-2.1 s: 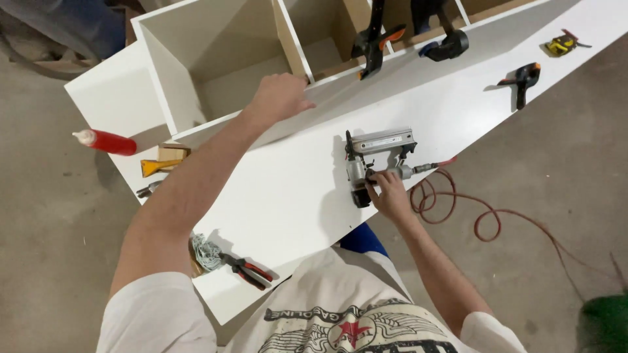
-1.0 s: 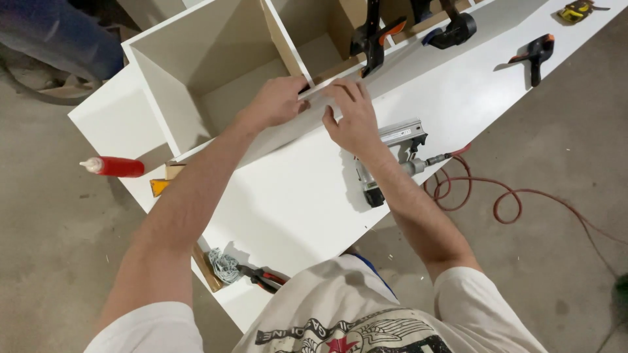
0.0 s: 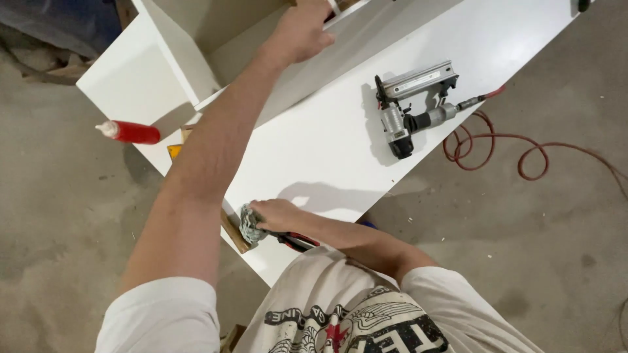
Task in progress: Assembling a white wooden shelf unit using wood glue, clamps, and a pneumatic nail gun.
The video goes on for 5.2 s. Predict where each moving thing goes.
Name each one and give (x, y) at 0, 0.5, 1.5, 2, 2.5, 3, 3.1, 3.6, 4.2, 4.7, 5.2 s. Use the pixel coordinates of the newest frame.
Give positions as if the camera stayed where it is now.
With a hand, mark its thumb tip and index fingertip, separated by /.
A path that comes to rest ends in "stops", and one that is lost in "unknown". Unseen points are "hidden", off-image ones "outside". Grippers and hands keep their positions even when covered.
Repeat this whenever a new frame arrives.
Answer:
silver and black pneumatic nail gun: (412, 108) (409, 104) (375, 104) (337, 98) (334, 93) (331, 89) (328, 90) (328, 87) (326, 87) (372, 132) (377, 144)
left hand: (333, 38)/(323, 29) (325, 35)/(320, 20) (312, 43)/outside (313, 40)/outside (308, 35)/outside (309, 33)/outside (308, 30)/outside (309, 28)/outside (306, 27)/outside (311, 34)/outside (336, 31)/(294, 8)
right hand: (256, 227)/(250, 208) (428, 119)/(415, 107) (385, 112)/(361, 107) (349, 104)/(330, 94) (347, 97)/(326, 88) (340, 92)/(320, 118) (342, 92)/(320, 82) (342, 88)/(319, 81) (338, 87)/(316, 95) (367, 139)/(368, 155) (391, 168)/(381, 150)

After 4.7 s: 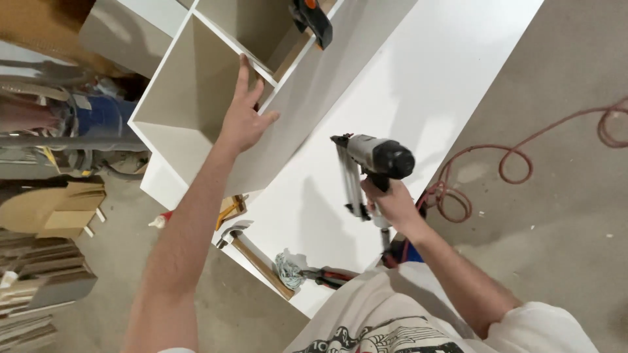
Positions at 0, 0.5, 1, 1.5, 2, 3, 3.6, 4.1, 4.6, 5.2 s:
silver and black pneumatic nail gun: (371, 172) (393, 170) (386, 163) (384, 175) (384, 164) outside (271, 310) (195, 270) outside outside
left hand: (279, 111)/(259, 70) (301, 97)/(263, 89) (364, 196)/(355, 188) (377, 229)/(375, 223) (352, 279)/(353, 271) (215, 297)/(216, 301) (192, 208)/(209, 200) (160, 202)/(181, 192) outside outside
right hand: (363, 185)/(369, 200) (414, 192)/(398, 176) (404, 189)/(392, 173) (412, 185)/(402, 175) (415, 180)/(396, 168) outside (284, 319)/(269, 305) (201, 281)/(195, 265) outside outside

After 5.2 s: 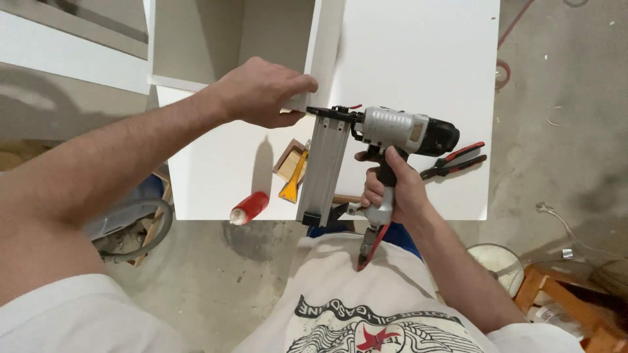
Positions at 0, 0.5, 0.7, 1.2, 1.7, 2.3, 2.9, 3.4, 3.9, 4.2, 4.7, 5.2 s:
silver and black pneumatic nail gun: (371, 154) (269, 180) (244, 186) (241, 187) (245, 185) (248, 170) (248, 158) (255, 152) (282, 142) (284, 139) (291, 138) (282, 124)
left hand: (300, 113)/(311, 89) (172, 116)/(199, 108) (148, 141)/(174, 110) (163, 146)/(166, 122) (180, 143)/(182, 118) (186, 134)/(194, 111) (178, 116)/(199, 105) (187, 131)/(206, 104) (205, 113)/(216, 95) (209, 113)/(220, 96) (215, 124)/(222, 89) (212, 117)/(215, 80)
right hand: (390, 148)/(358, 159) (285, 173)/(259, 186) (259, 178)/(235, 192) (261, 178)/(227, 189) (277, 164)/(243, 218) (276, 150)/(261, 210) (273, 137)/(267, 203) (279, 129)/(275, 194) (307, 123)/(299, 182) (307, 119)/(298, 176) (308, 126)/(278, 142) (300, 109)/(270, 129)

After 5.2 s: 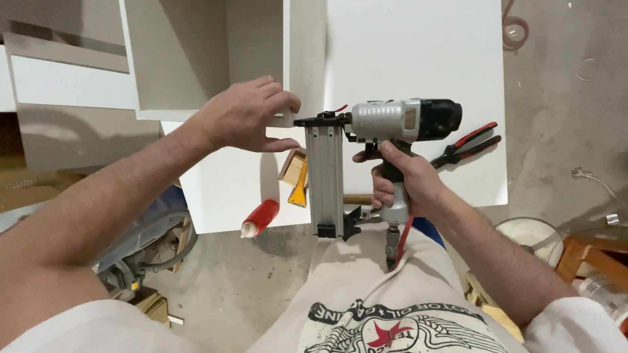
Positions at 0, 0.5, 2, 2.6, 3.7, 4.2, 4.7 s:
silver and black pneumatic nail gun: (367, 154) (367, 156) outside outside outside (165, 229) (165, 229)
left hand: (296, 146)/(295, 109) (294, 151)/(294, 111) outside outside outside outside outside
right hand: (386, 143)/(353, 157) (386, 145)/(353, 159) outside outside outside outside outside

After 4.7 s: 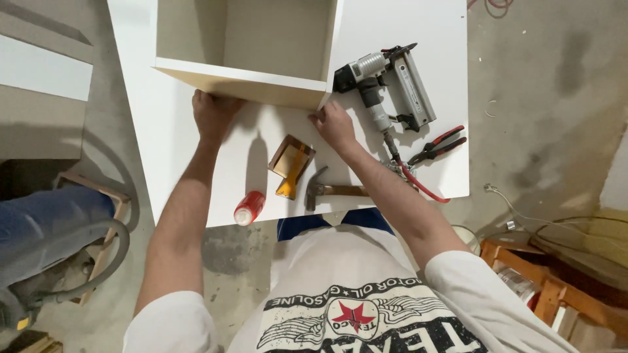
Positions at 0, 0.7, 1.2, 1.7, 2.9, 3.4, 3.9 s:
silver and black pneumatic nail gun: (386, 86) (386, 86) (386, 86) (402, 49) (410, 43) (500, 19) (555, 51)
left hand: (247, 101)/(213, 94) (271, 77)/(248, 66) (265, 68)/(240, 58) (298, 56)/(273, 43) (464, 38)/(442, 50) outside outside
right hand: (309, 115)/(322, 115) (331, 96)/(340, 96) (324, 93)/(333, 85) (411, 52)/(423, 38) outside outside outside

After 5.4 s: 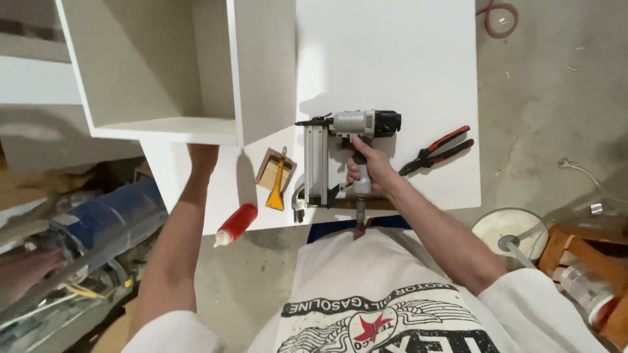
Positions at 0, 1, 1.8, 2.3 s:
silver and black pneumatic nail gun: (344, 146) (348, 170) (348, 162) (344, 159)
left hand: (237, 124)/(211, 115) (223, 142)/(199, 137) (222, 142)/(201, 139) (219, 139)/(200, 137)
right hand: (355, 136)/(351, 161) (362, 155)/(361, 191) (360, 152)/(342, 171) (356, 152)/(335, 162)

